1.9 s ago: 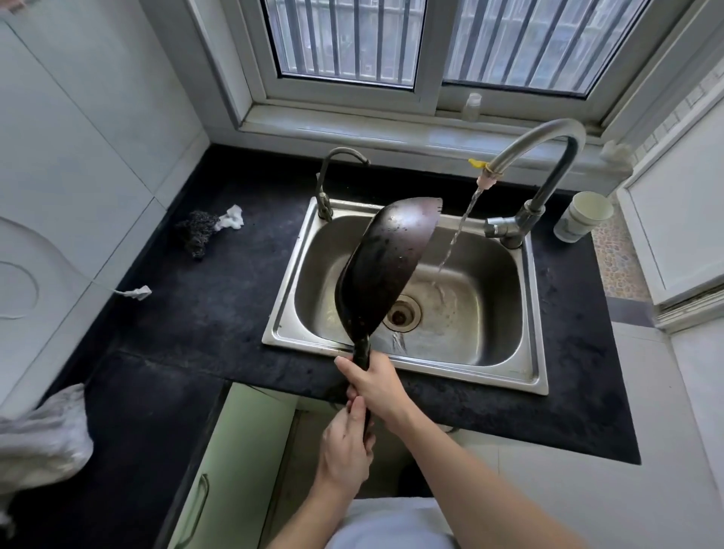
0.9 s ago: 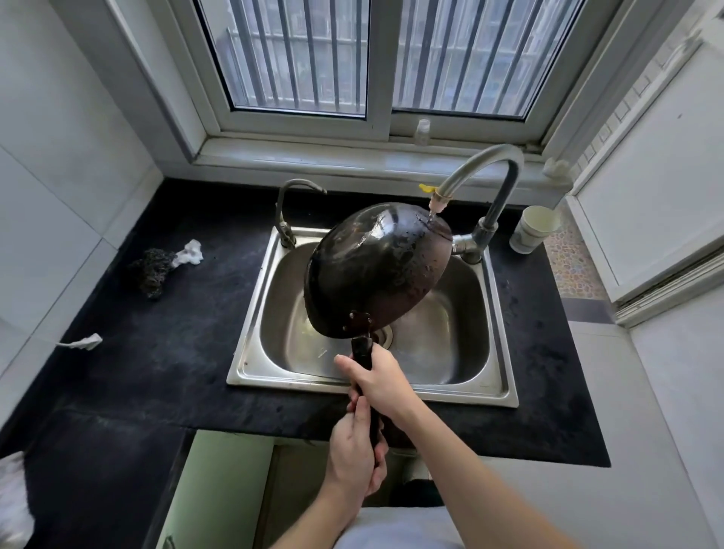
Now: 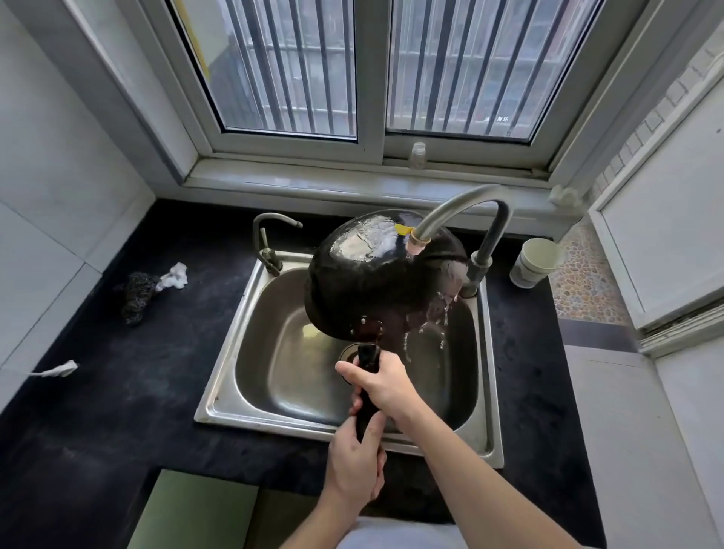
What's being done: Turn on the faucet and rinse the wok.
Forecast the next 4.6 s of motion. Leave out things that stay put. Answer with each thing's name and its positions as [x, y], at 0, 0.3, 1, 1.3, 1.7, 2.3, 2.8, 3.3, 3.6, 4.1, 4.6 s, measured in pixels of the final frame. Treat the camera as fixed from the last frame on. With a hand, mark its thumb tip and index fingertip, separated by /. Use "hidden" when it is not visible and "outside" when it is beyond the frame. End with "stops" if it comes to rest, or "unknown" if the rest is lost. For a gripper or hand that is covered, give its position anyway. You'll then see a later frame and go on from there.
black wok: [382, 277] [388, 278] [398, 268] [401, 268] [367, 280] [340, 330] [349, 368] [367, 357] [380, 359] [398, 361] [384, 369]
left hand: [377, 416]/[385, 433] [387, 419]/[395, 435] [411, 415]/[417, 431] [419, 417]/[424, 430] [390, 429]/[394, 448] [334, 492]/[340, 500] [316, 529]/[317, 547] [336, 505]/[343, 529] [342, 497]/[347, 506] [351, 497]/[357, 503] [360, 489]/[374, 535]
right hand: [339, 366]/[355, 373] [347, 370]/[365, 374] [367, 372]/[381, 375] [372, 374]/[388, 375] [341, 391]/[358, 389] [294, 439]/[308, 443] [300, 454]/[303, 462] [322, 441]/[331, 454] [332, 435]/[338, 451] [342, 427]/[352, 438] [346, 437]/[355, 456]

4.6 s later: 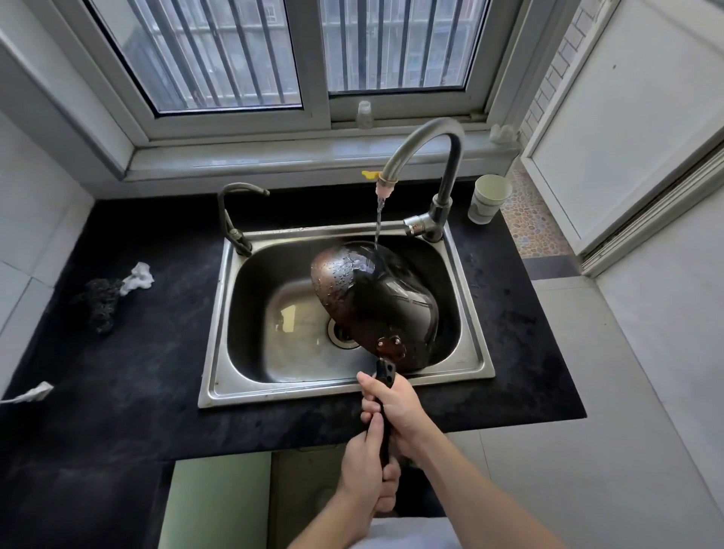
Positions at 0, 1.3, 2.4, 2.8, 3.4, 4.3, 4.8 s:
black wok: [378, 308] [395, 285] [368, 275] [348, 253] [343, 238] [322, 234] [311, 279]
left hand: [379, 415]/[399, 450] [386, 418]/[393, 429] [372, 420]/[387, 438] [366, 407]/[381, 429] [379, 372]/[392, 396] [357, 381]/[371, 404] [311, 439]/[321, 429]
right hand: [355, 377]/[368, 389] [361, 380]/[377, 386] [346, 378]/[363, 386] [338, 367]/[353, 371] [346, 338]/[354, 335] [326, 344]/[337, 347] [285, 396]/[301, 403]

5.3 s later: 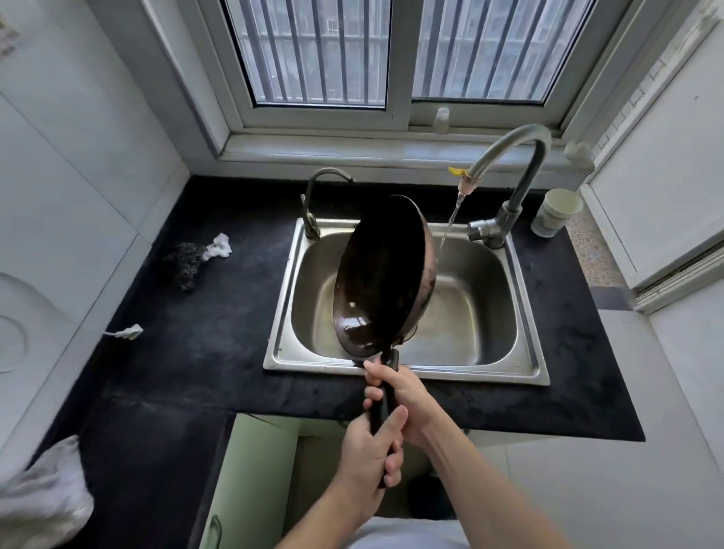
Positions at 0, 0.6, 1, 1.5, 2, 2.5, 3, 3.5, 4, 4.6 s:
black wok: [384, 278] [411, 277] [411, 285] [411, 281] [412, 281] [412, 282] [408, 285] [403, 294] [387, 282] [396, 285]
left hand: [404, 414]/[398, 431] [410, 394]/[415, 414] [412, 403]/[408, 432] [413, 402]/[410, 415] [417, 403]/[414, 422] [417, 402]/[413, 411] [416, 403]/[421, 418] [407, 409]/[413, 432] [389, 412]/[394, 436] [393, 419]/[395, 441]
right hand: [361, 368]/[378, 373] [384, 360]/[389, 377] [399, 372]/[413, 391] [474, 268]/[496, 257] [479, 228]/[491, 226] [488, 233]/[501, 228] [427, 378]/[434, 378] [379, 384]/[384, 390] [357, 371]/[374, 375] [364, 390]/[377, 392]

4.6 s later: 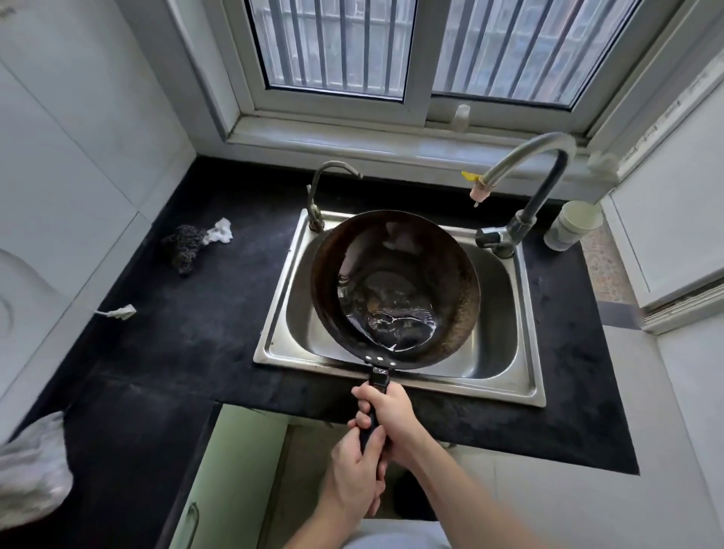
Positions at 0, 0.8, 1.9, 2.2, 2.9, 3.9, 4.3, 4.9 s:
black wok: [395, 291] [383, 279] [404, 280] [388, 269] [388, 281] [402, 283] stops
left hand: [378, 430]/[379, 453] [382, 416]/[386, 439] [390, 416]/[393, 441] [393, 413]/[397, 434] [413, 434]/[426, 458] [416, 441]/[426, 466] [420, 446]/[417, 462] [424, 443]/[425, 465]
right hand: [353, 396]/[365, 400] [357, 384]/[367, 389] [362, 386]/[376, 394] [357, 380]/[376, 395] [368, 406]/[387, 408] [369, 406]/[383, 402] [374, 412]/[392, 407] [373, 411]/[387, 402]

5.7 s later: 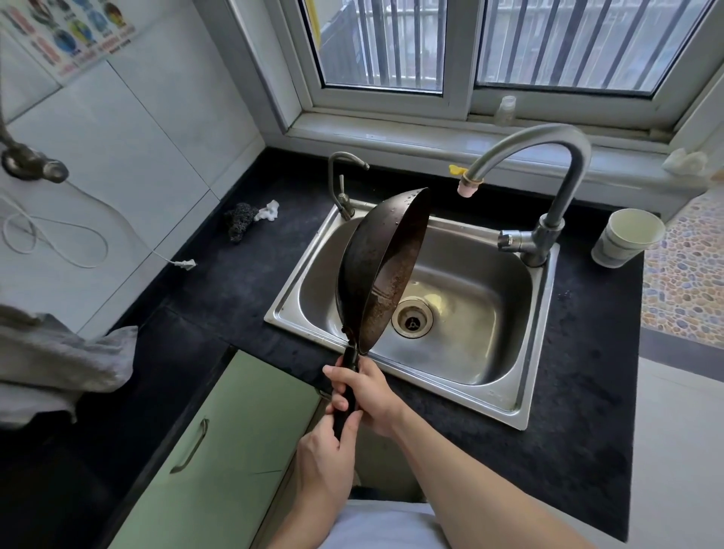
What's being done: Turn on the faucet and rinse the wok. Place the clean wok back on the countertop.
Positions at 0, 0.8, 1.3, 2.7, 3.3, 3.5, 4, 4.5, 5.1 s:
black wok: [381, 272] [363, 279] [308, 281] outside hidden hidden hidden hidden hidden
left hand: [353, 411]/[346, 421] [321, 406]/[322, 441] [295, 426]/[286, 470] outside unknown
right hand: [323, 373]/[341, 371] [308, 371]/[320, 373] [277, 389]/[284, 388] outside unknown

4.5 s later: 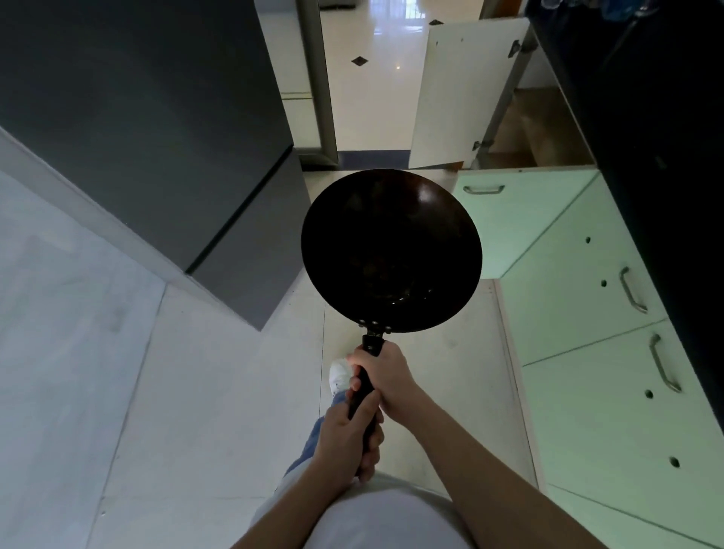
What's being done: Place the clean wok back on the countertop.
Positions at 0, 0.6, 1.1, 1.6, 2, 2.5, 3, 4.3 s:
black wok: [391, 251] [362, 105] [396, 33] outside outside outside outside [712, 10]
left hand: [373, 397]/[378, 428] [332, 206]/[330, 222] [362, 115]/[361, 125] [418, 59]/[412, 69] [463, 26]/[454, 37] [509, 5]/[495, 7] [583, 16]/[566, 14] [616, 23]/[602, 24]
right hand: [352, 363]/[361, 372] [320, 194]/[324, 191] [353, 110]/[357, 107] [411, 56]/[414, 53] [462, 30]/[463, 24] [516, 14]/[517, 10] [588, 28]/[588, 19] [614, 40]/[613, 34]

